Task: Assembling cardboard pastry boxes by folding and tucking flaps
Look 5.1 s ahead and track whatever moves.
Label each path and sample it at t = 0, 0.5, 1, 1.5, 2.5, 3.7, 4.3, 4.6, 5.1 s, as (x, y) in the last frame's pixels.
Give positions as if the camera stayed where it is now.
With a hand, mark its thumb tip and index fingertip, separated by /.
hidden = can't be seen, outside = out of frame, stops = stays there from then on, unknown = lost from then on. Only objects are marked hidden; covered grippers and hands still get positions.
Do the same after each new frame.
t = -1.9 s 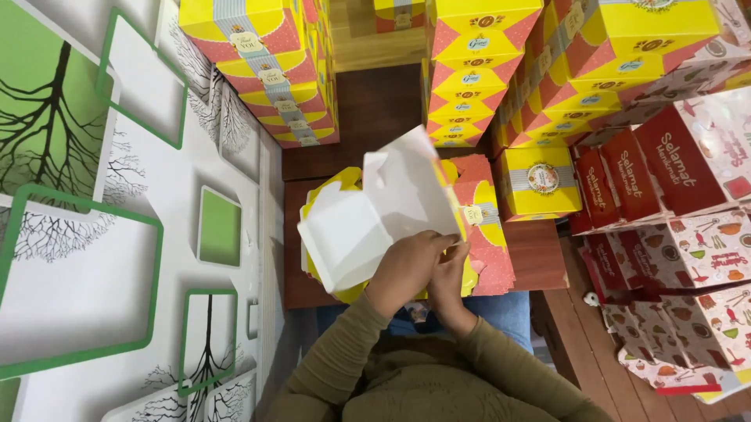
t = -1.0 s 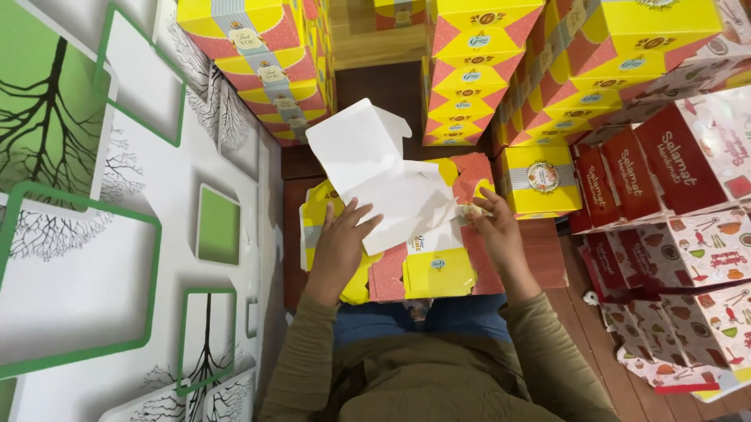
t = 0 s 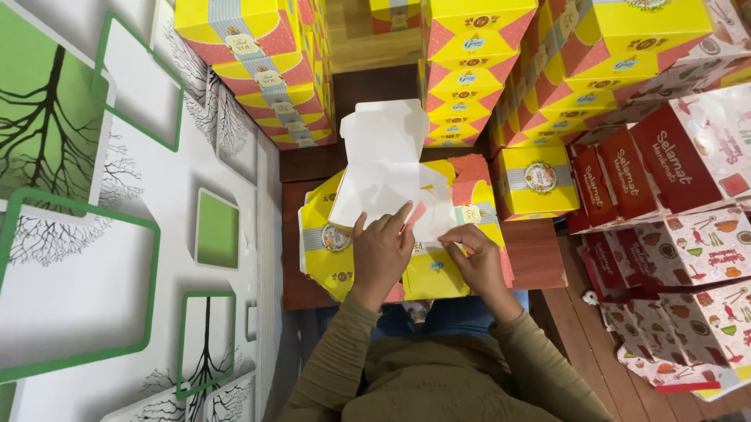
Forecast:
left hand: (410, 228)/(409, 205) (405, 232)/(402, 204) (418, 245)/(433, 235) (407, 253)/(410, 260) (401, 222)/(422, 222) (409, 203)/(410, 188) (413, 208)/(409, 189) (417, 206)/(415, 190) (417, 209)/(418, 200)
right hand: (445, 243)/(439, 240) (413, 243)/(408, 244) (435, 222)/(452, 201) (431, 214)/(431, 213) (424, 231)/(444, 196) (410, 242)/(407, 219) (418, 239)/(424, 220) (430, 232)/(420, 226) (430, 228)/(422, 230)

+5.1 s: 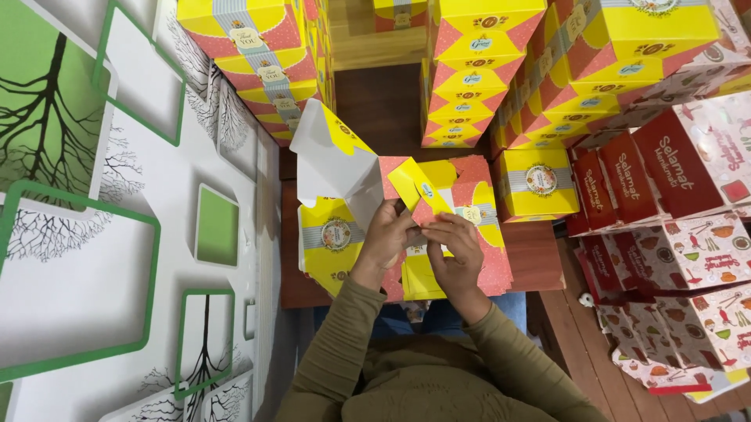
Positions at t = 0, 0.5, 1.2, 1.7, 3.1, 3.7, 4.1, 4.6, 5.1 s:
yellow and pink pastry box: (378, 182) (375, 191) (408, 192) (425, 184) (426, 185) (429, 185) (436, 186) (417, 187) (410, 191)
left hand: (416, 210)/(417, 201) (429, 214)/(412, 185) (418, 225)/(419, 228) (418, 231)/(430, 216) (408, 219)/(417, 208) (411, 219)/(421, 207) (420, 228)/(428, 196) (362, 189)/(354, 168) (359, 211)/(363, 200)
right hand: (429, 230)/(421, 232) (429, 232)/(426, 231) (448, 213)/(440, 198) (445, 214)/(446, 201) (450, 205)/(449, 205) (440, 213)/(442, 208) (430, 223)/(432, 208) (429, 237)/(424, 232) (442, 229)/(442, 220)

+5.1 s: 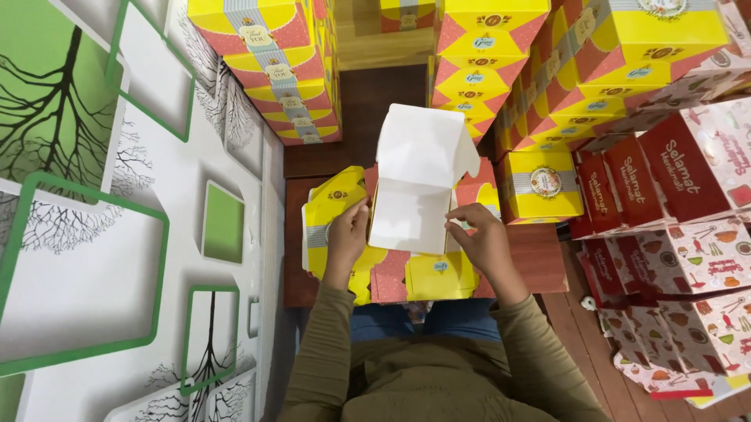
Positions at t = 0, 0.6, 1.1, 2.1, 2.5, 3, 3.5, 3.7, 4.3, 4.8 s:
yellow and pink pastry box: (415, 188) (412, 187) (411, 211) (404, 213) (404, 213) (401, 212) stops
left hand: (364, 206)/(367, 196) (372, 141)/(366, 135) (363, 224)/(366, 193) (368, 222)/(365, 199) (366, 217)/(367, 196) (367, 222)/(369, 206) (364, 228)/(369, 195) (363, 239)/(371, 203) (373, 242)/(381, 221) (373, 242)/(383, 227)
right hand: (447, 226)/(447, 217) (475, 150)/(472, 140) (468, 230)/(462, 193) (438, 236)/(451, 202) (440, 236)/(449, 214) (439, 239)/(448, 212) (436, 250)/(436, 212) (426, 258)/(432, 219) (426, 252)/(422, 236) (427, 251)/(421, 236)

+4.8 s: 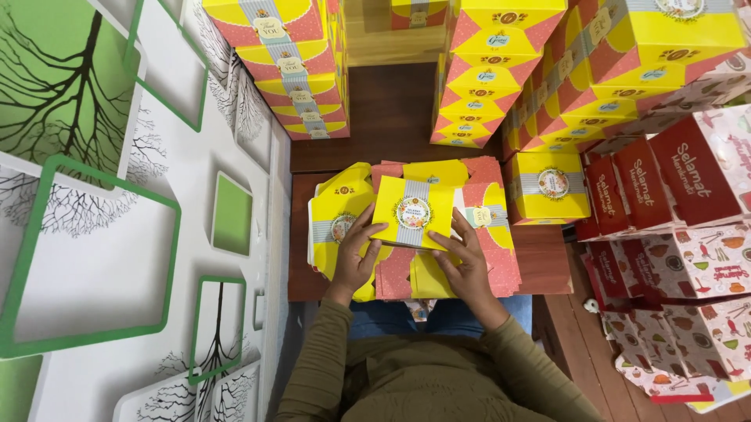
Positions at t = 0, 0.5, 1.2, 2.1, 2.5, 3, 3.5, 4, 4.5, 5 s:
yellow and pink pastry box: (412, 215) (412, 215) (410, 215) (422, 168) stops
tall stack of yellow pastry boxes: (487, 73) (487, 73) (487, 73) (487, 73) (485, 68) (466, 61) (445, 41) (437, 34) (431, 34) (431, 20)
left hand: (378, 241)/(389, 226) (380, 242)/(388, 228) (378, 237)/(386, 228) (423, 139)/(406, 115) (463, 134)/(437, 99) (441, 135)/(413, 110) (430, 109)/(402, 94) (425, 98)/(408, 84) (423, 86)/(399, 64) (417, 82)/(399, 52)
right hand: (432, 251)/(427, 236) (434, 250)/(426, 235) (431, 255)/(427, 234) (473, 139)/(530, 108) (472, 132)/(501, 103) (449, 136)/(476, 107) (440, 119)/(464, 87) (430, 106)/(460, 78) (429, 94)/(457, 67) (440, 95)/(459, 69)

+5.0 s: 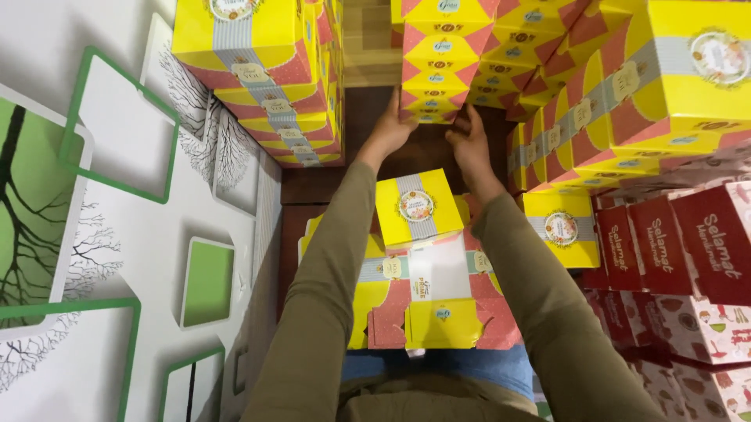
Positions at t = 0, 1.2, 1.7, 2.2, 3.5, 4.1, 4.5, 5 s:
yellow and pink pastry box: (418, 209) (497, 197) (493, 176) (496, 203) stops
tall stack of yellow pastry boxes: (441, 59) (449, 145) stops
flat yellow and pink box blank: (411, 267) (411, 267) (411, 267) (411, 267) (415, 283) (414, 284) (414, 289) (420, 281)
left hand: (422, 119)/(403, 84) (455, 199)/(437, 164) (481, 192)/(461, 167) (438, 239)/(434, 208) (327, 331)/(304, 307) (310, 324)/(294, 307) (308, 330)/(302, 319) (302, 331)/(300, 321)
right hand: (448, 134)/(470, 106) (516, 233)/(540, 213) (493, 206)/(512, 212) (496, 294)/(500, 265) (493, 345)/(509, 330) (514, 327)/(529, 317) (519, 332)/(532, 323) (530, 325)/(539, 315)

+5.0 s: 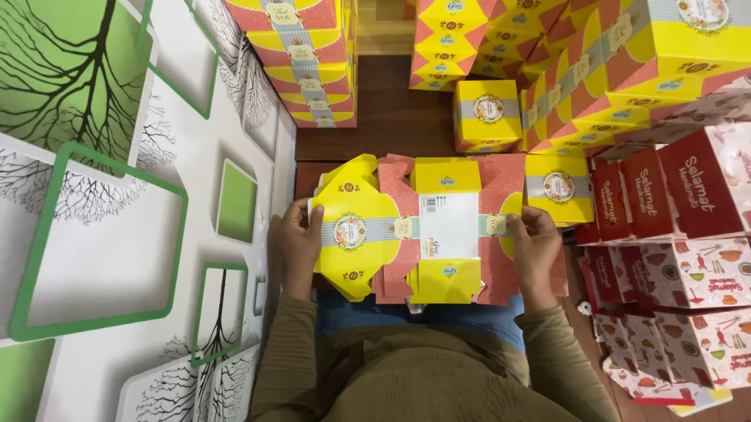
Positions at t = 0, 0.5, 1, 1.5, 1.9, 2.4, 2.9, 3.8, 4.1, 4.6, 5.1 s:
flat yellow and pink box blank: (419, 227) (430, 205) (421, 201) (407, 216) stops
left hand: (318, 205)/(315, 203) (299, 190)/(296, 189) (305, 215)/(307, 223) (323, 254)/(335, 239) (344, 266)/(349, 247) (353, 244)/(345, 229) (371, 211)/(358, 187) (376, 212)/(359, 187) stops
right hand: (511, 214)/(519, 206) (540, 194)/(556, 191) (514, 222)/(527, 221) (501, 236)/(495, 237) (500, 250)/(480, 239) (470, 270)/(467, 246) (458, 283)/(454, 245) (437, 250)/(433, 220) (434, 233)/(440, 202) (412, 227)/(400, 206) (449, 237)/(431, 207)

